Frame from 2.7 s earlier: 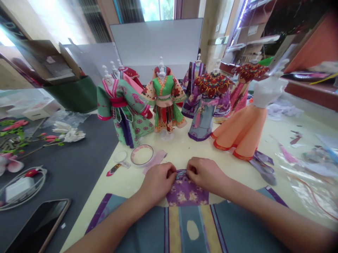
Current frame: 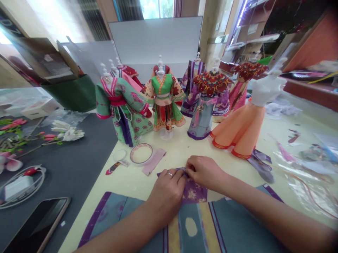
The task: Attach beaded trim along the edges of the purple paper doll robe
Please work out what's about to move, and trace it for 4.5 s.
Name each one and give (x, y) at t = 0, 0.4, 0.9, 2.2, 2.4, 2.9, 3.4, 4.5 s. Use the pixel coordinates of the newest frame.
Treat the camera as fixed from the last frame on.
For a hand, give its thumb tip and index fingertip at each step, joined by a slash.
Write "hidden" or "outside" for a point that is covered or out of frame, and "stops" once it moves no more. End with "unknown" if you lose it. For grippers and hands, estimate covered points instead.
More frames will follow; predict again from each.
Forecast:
left hand: (182, 184)/(186, 180) (183, 184)/(186, 182) (183, 185)/(185, 183) (183, 182)/(187, 181) (185, 183)/(188, 180) (177, 177)/(184, 171) (180, 185)/(188, 176) (176, 187)/(186, 164)
right hand: (190, 168)/(190, 172) (191, 167)/(191, 172) (196, 170)/(191, 172) (194, 181)/(187, 175) (194, 181)/(186, 172) (196, 181)/(188, 173) (192, 181)/(188, 175) (204, 177)/(194, 159)

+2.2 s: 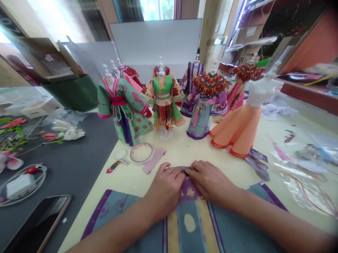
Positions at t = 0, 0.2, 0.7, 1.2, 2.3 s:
left hand: (182, 180)/(186, 179) (184, 181)/(187, 178) (177, 175)/(183, 170) (179, 182)/(187, 174) (175, 184)/(185, 162)
right hand: (193, 179)/(186, 173) (193, 179)/(185, 170) (194, 179)/(187, 172) (191, 179)/(187, 173) (203, 175)/(193, 158)

